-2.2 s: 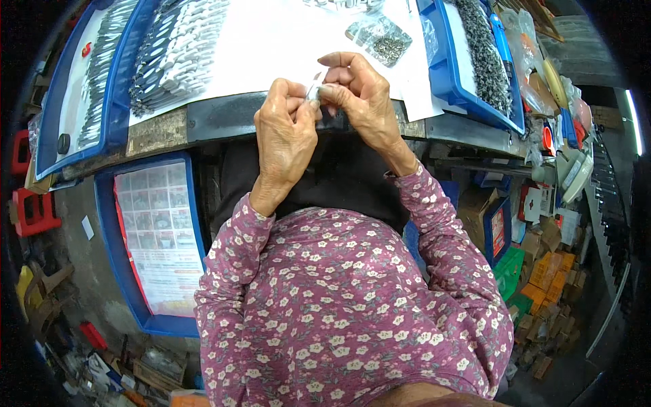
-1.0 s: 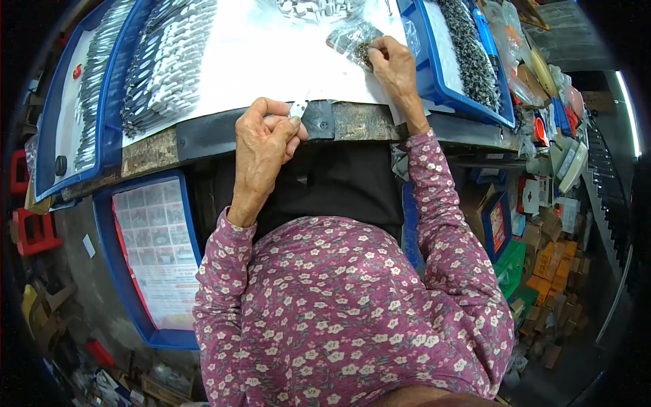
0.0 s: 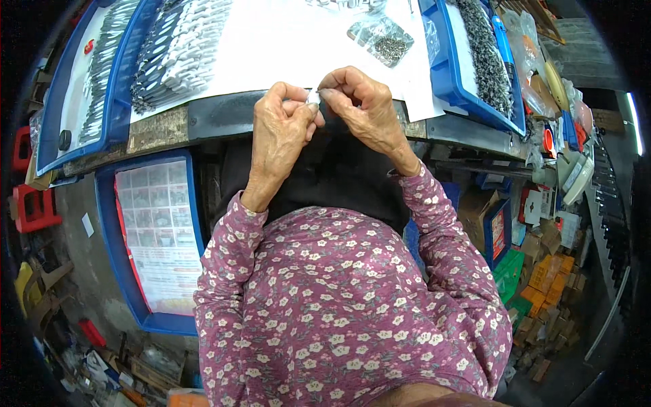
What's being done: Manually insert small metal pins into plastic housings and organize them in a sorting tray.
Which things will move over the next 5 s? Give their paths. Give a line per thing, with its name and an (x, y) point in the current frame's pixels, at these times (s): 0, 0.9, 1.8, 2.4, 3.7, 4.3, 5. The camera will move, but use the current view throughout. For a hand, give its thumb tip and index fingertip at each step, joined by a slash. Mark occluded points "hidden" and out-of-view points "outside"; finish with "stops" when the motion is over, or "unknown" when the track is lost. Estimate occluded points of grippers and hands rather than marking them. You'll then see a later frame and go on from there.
metal drawing compass with white cap: (312, 99) (310, 99) (312, 100) (310, 101) (278, 92) (205, 44) outside
left hand: (314, 104)/(309, 102) (309, 105)/(303, 99) (310, 109)/(303, 106) (307, 110)/(301, 109) (276, 102)/(272, 100) (182, 44)/(185, 29) (91, 96)/(89, 94)
right hand: (327, 95)/(326, 89) (323, 96)/(324, 92) (323, 97)/(327, 93) (318, 97)/(312, 89) (285, 89)/(283, 79) (229, 32)/(222, 24) outside

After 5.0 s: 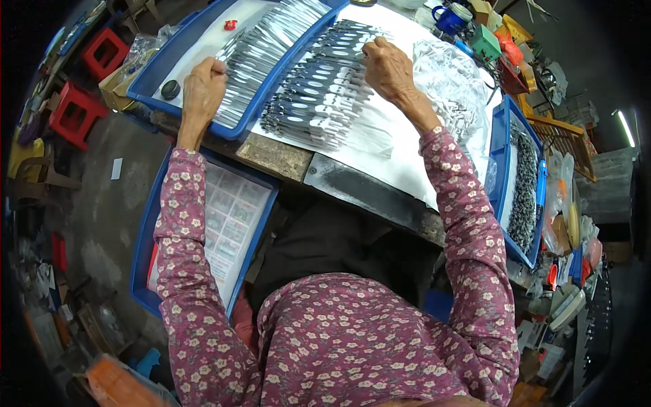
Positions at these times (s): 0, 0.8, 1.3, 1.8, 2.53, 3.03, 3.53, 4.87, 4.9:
metal compass leg with screw: hidden hidden hidden hidden hidden (489, 193) (490, 194) (467, 199) (457, 204)
left hand: (222, 76)/(219, 72) (219, 76)/(224, 71) (218, 83)/(221, 82) (207, 82)/(208, 81) (197, 84)/(201, 80) (202, 84)/(197, 81) (193, 71)/(189, 72) (411, 195)/(405, 192) (411, 196)/(405, 193)
right hand: (365, 60)/(369, 57) (385, 70)/(383, 64) (406, 107)/(406, 102) (449, 166)/(452, 163) (498, 197)/(499, 195) (493, 183)/(493, 183) (490, 183)/(490, 183) (459, 202)/(456, 199) (453, 204)/(448, 203)

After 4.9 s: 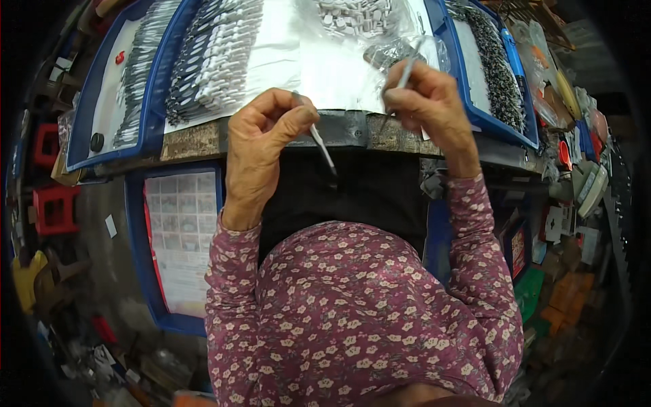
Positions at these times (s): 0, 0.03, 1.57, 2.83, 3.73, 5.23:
plain metal compass leg: (318, 139) (316, 138) (326, 162) (336, 169) (336, 121) (333, 125)
metal compass leg with screw: (402, 84) (390, 95) (331, 165) (340, 170) (341, 120) (336, 126)
left hand: (310, 109)/(308, 108) (312, 110)/(310, 110) (325, 124)/(319, 130) (345, 137)/(343, 141) (338, 123)/(332, 124) (336, 129)/(330, 128)
right hand: (391, 91)/(388, 91) (383, 96)/(379, 98) (321, 151)/(316, 111) (351, 129)/(343, 128) (354, 31)/(352, 39) (370, 101)/(363, 101)

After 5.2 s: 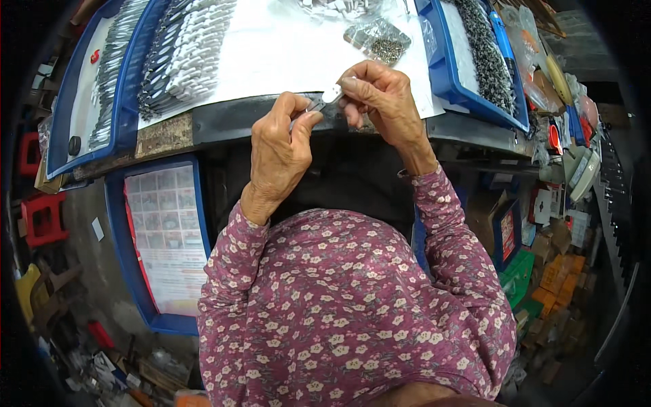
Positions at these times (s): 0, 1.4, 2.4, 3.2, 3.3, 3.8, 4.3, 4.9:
white plastic compass housing: (333, 94) (329, 218) (335, 234) (339, 238) (338, 236) (338, 235) (338, 237) (338, 231)
left hand: (312, 114)/(306, 113) (320, 225)/(316, 217) (329, 240)/(327, 230) (327, 244)/(332, 234) (327, 243)/(332, 232) (327, 242)/(331, 230) (327, 243)/(330, 236) (329, 238)/(328, 234)
right hand: (348, 83)/(340, 83) (335, 223)/(332, 214) (341, 241)/(344, 232) (342, 245)/(348, 238) (341, 243)/(348, 237) (340, 242)/(345, 234) (339, 246)/(345, 236) (339, 239)/(340, 227)

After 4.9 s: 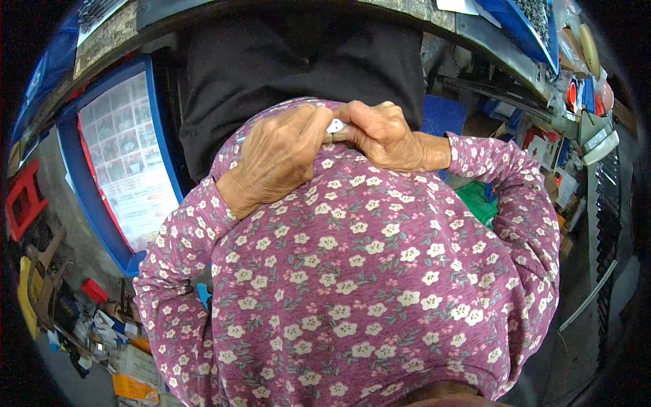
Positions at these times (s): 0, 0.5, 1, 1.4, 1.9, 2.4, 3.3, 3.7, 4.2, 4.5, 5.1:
white plastic compass housing: (335, 126) (334, 127) (335, 124) (337, 113) (331, 67) (333, 8) outside outside outside outside outside
left hand: (321, 135)/(320, 129) (317, 134)/(316, 127) (319, 132)/(316, 126) (318, 122)/(317, 117) (320, 75)/(316, 68) (324, 16)/(323, 10) outside outside outside outside outside
right hand: (335, 137)/(336, 121) (335, 138)/(335, 121) (338, 134)/(334, 117) (337, 124)/(333, 107) (385, 27)/(373, 30) outside outside outside outside outside outside

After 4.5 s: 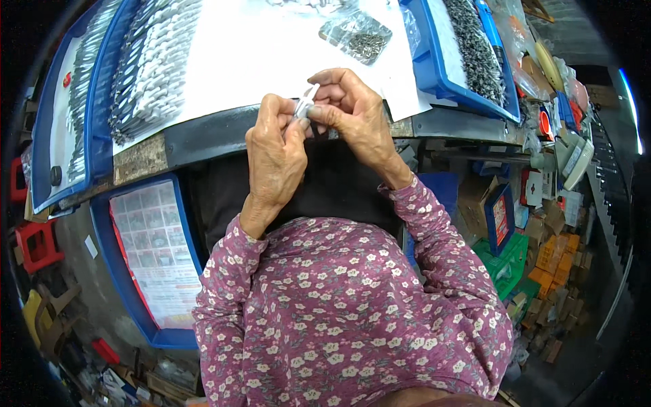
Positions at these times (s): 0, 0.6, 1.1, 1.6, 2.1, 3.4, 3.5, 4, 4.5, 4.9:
white plastic compass housing: (304, 106) (308, 111) (303, 111) (304, 111) (305, 111) (301, 113) (302, 113) (307, 117) (285, 109) (276, 113)
small metal pin: hidden hidden hidden (360, 46) (333, 65) (306, 115) hidden hidden hidden hidden
left hand: (300, 118)/(297, 114) (308, 121)/(301, 119) (303, 122)/(297, 118) (304, 121)/(297, 119) (304, 122)/(298, 118) (296, 124)/(290, 122) (297, 124)/(292, 122) (301, 130)/(296, 122) (285, 118)/(281, 115) (277, 122)/(271, 121)
right hand: (312, 109)/(314, 83) (372, 53)/(370, 48) (363, 45)/(365, 44) (367, 44)/(364, 43) (338, 63)/(336, 65) (314, 116)/(306, 94) (315, 116)/(306, 95) (321, 115)/(309, 97) (329, 97)/(325, 83) (377, 62)/(374, 54)

